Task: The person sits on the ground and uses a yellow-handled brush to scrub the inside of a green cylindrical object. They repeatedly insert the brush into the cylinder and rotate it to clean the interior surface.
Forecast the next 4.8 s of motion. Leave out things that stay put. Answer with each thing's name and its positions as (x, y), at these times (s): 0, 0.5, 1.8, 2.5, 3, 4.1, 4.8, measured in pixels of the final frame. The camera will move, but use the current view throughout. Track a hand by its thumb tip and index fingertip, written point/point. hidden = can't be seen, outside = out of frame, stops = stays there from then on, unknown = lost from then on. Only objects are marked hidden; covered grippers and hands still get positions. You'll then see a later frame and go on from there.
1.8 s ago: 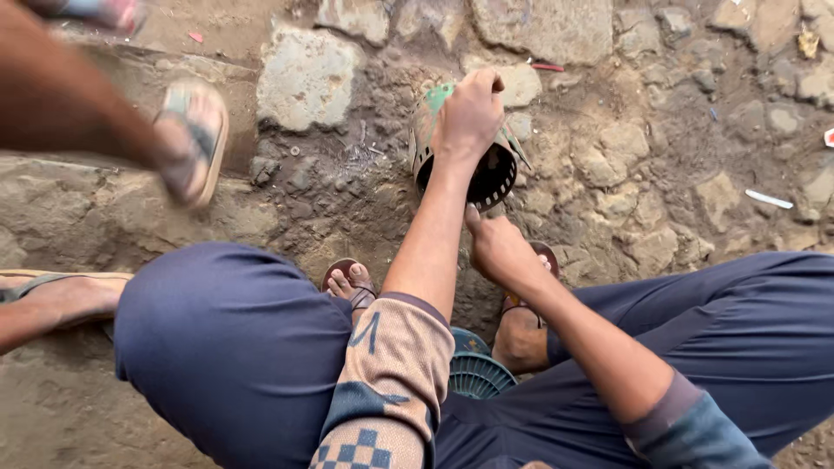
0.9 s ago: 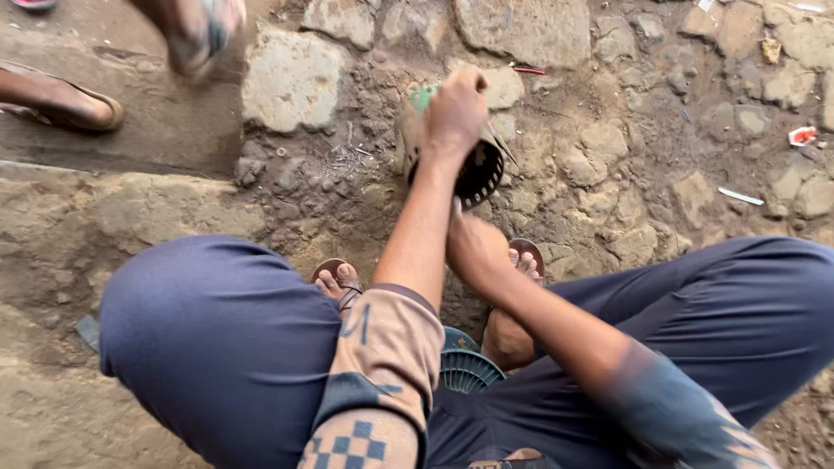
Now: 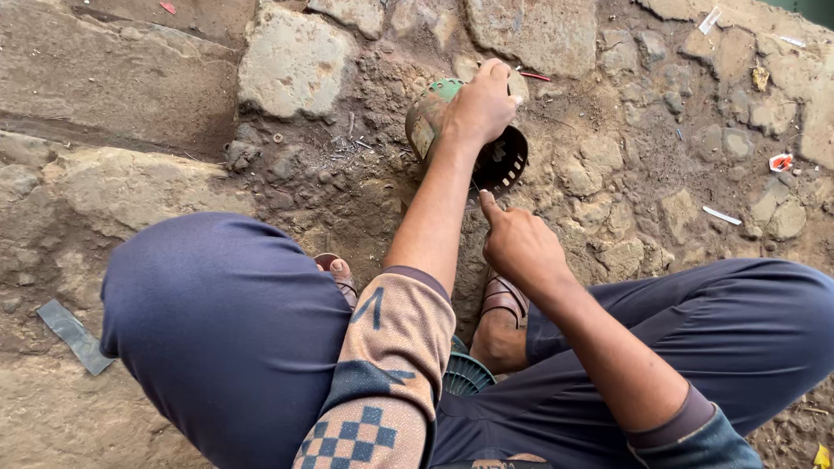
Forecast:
yellow-handled hacksaw blade: (477, 190) (476, 197) (495, 230) (512, 248) (516, 237) (490, 233) (483, 227)
left hand: (506, 96)/(503, 80) (515, 96)/(507, 74) (525, 96)/(522, 70) (508, 94)/(501, 71) (509, 93)/(499, 67) (507, 94)/(497, 70) (511, 96)/(505, 84)
right hand: (505, 231)/(487, 190) (507, 232)/(485, 197) (487, 214)/(485, 206) (514, 244)/(503, 217) (523, 245)/(518, 212) (493, 232)/(492, 205) (472, 207)/(469, 208)

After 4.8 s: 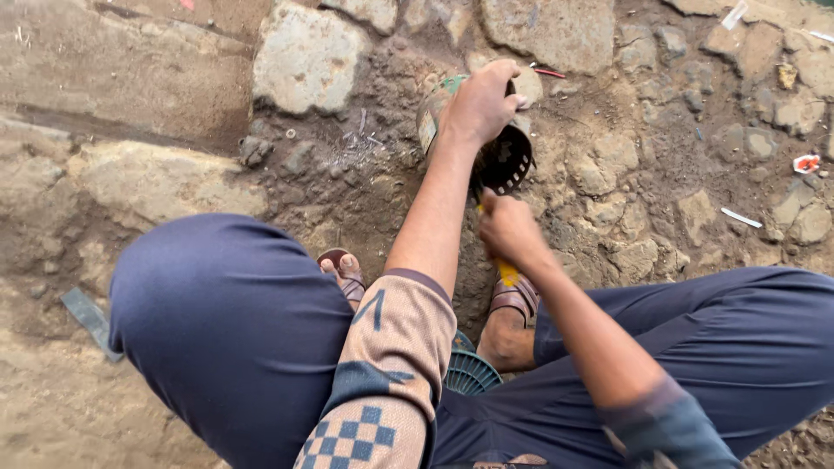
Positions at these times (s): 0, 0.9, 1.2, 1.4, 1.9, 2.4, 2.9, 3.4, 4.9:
green cylindrical metal motor housing: (474, 138) (481, 147) (479, 143) (476, 141) (480, 142) (480, 148) (480, 154) (491, 153) (488, 151)
yellow-handled hacksaw blade: (491, 228) (489, 253) (505, 263) (531, 259) (502, 242) hidden hidden hidden (559, 254)
right hand: (481, 208)/(478, 209) (480, 234)/(478, 216) (505, 260)/(494, 229) (531, 250)/(522, 231) (501, 231)/(500, 208) (517, 340)/(502, 316) (492, 318)/(478, 297) (479, 312)/(469, 294) (535, 269)/(549, 271)

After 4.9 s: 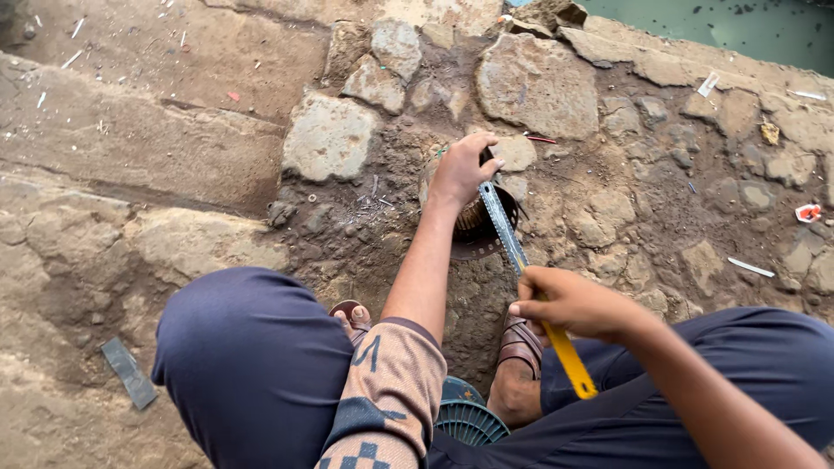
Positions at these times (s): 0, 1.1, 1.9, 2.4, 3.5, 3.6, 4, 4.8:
yellow-handled hacksaw blade: (536, 292) (490, 283) (489, 276) (488, 290) (494, 286) (497, 302) (507, 311) (514, 301)
left hand: (502, 161)/(497, 139) (498, 161)/(492, 139) (492, 158)/(486, 141) (492, 154)/(489, 145) (489, 151)/(482, 139) stops
right hand: (514, 307)/(528, 308) (482, 267)/(486, 256) (483, 257)/(482, 261) (480, 273)/(479, 263) (499, 297)/(493, 273) (491, 291)/(492, 280) (475, 259)/(485, 262) (479, 247)/(487, 257)

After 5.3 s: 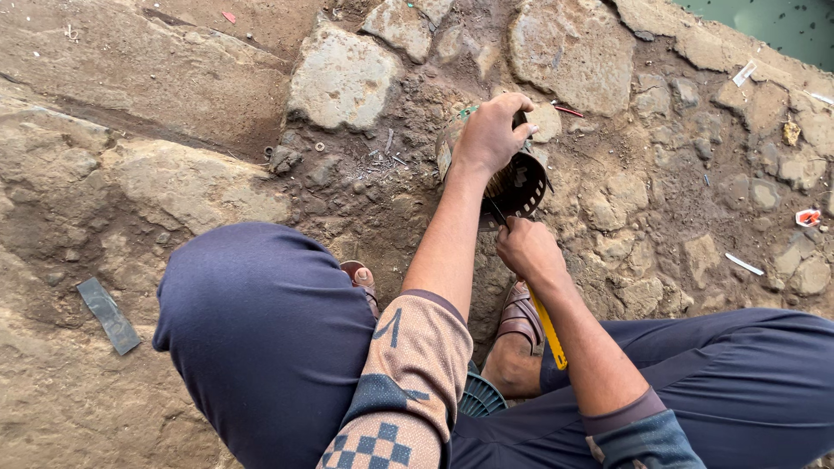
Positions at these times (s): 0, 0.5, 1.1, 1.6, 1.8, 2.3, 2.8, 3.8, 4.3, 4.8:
yellow-handled hacksaw blade: (528, 284) (527, 285) (509, 283) (511, 286) (507, 273) (509, 280) (552, 313) (538, 300) (526, 275) (520, 276)
left hand: (537, 126)/(531, 106) (537, 127)/(532, 107) (536, 126)/(532, 108) (536, 127)/(532, 108) (536, 130)/(533, 114) (541, 139)/(539, 120) (534, 124)/(531, 108) (527, 117)/(526, 97) stops
right hand: (503, 228)/(509, 234) (503, 226)/(509, 232) (505, 230)/(503, 251) (496, 226)/(499, 238) (482, 221)/(491, 241) (479, 217)/(486, 224) (518, 267)/(529, 265) (526, 256)/(527, 253) (519, 238)/(517, 239) (512, 238)/(507, 238)

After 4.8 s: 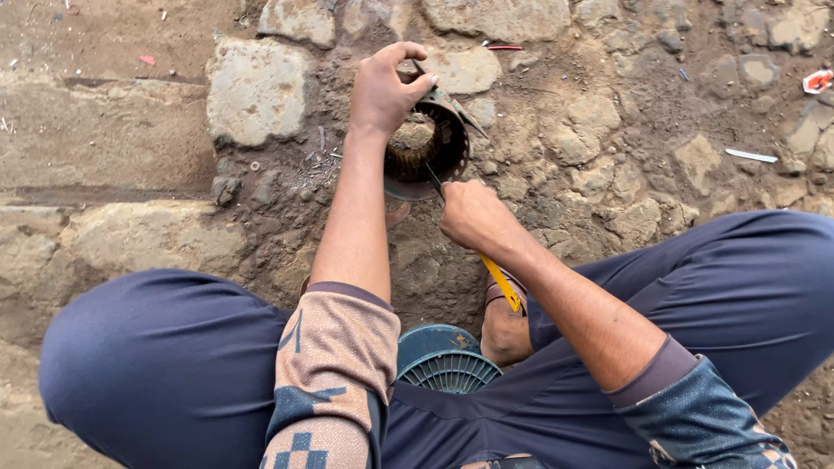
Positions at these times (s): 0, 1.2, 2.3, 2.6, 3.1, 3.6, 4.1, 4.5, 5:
green cylindrical metal motor housing: (422, 139) (419, 138) (419, 135) (417, 138) (410, 146) (404, 136) stops
yellow-handled hacksaw blade: (474, 241) (469, 222) (482, 233) (479, 240) (485, 242) (523, 250) (493, 226) (481, 224) (478, 219)
left hand: (429, 77)/(423, 58) (434, 82)/(428, 74) (425, 87)/(419, 74) (428, 91)/(419, 72) (423, 89)/(417, 76) (399, 78)/(391, 59) stops
right hand: (453, 205)/(453, 206) (433, 193)/(440, 195) (445, 201)/(452, 204) (441, 192)/(445, 195) (442, 207)/(451, 211) (494, 233)/(491, 213) (490, 218)/(498, 216) (478, 217)/(485, 212) (482, 219)/(489, 213)

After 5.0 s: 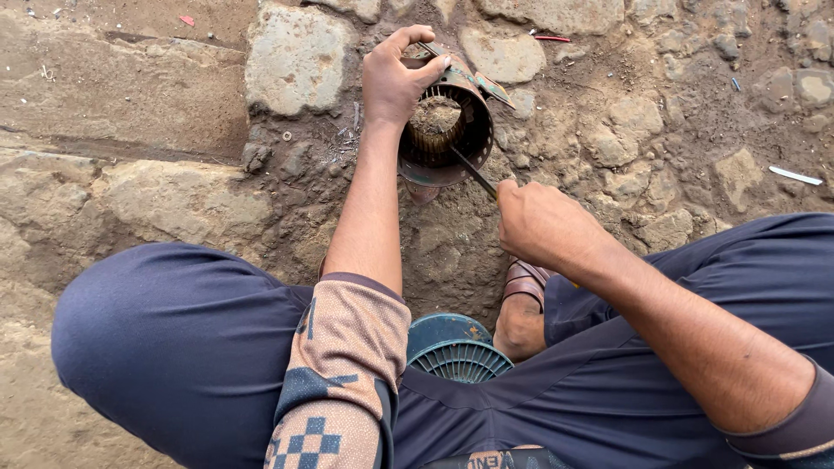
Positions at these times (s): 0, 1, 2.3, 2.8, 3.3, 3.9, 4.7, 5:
yellow-handled hacksaw blade: (509, 212) (498, 196) (493, 208) (493, 205) (482, 210) (477, 211) (494, 207) (488, 206)
left hand: (444, 59)/(434, 35) (445, 61)/(435, 40) (452, 67)/(443, 48) (449, 70)/(441, 56) (448, 66)/(439, 55) (448, 67)/(441, 64) (443, 74)/(428, 63) (441, 70)/(424, 58)
right hand: (514, 213)/(521, 207) (511, 201)/(504, 200) (485, 197)/(486, 200) (482, 198)/(483, 200) (468, 189)/(464, 181) (455, 188)/(454, 186) (476, 190)/(463, 174) (468, 177)/(466, 172)

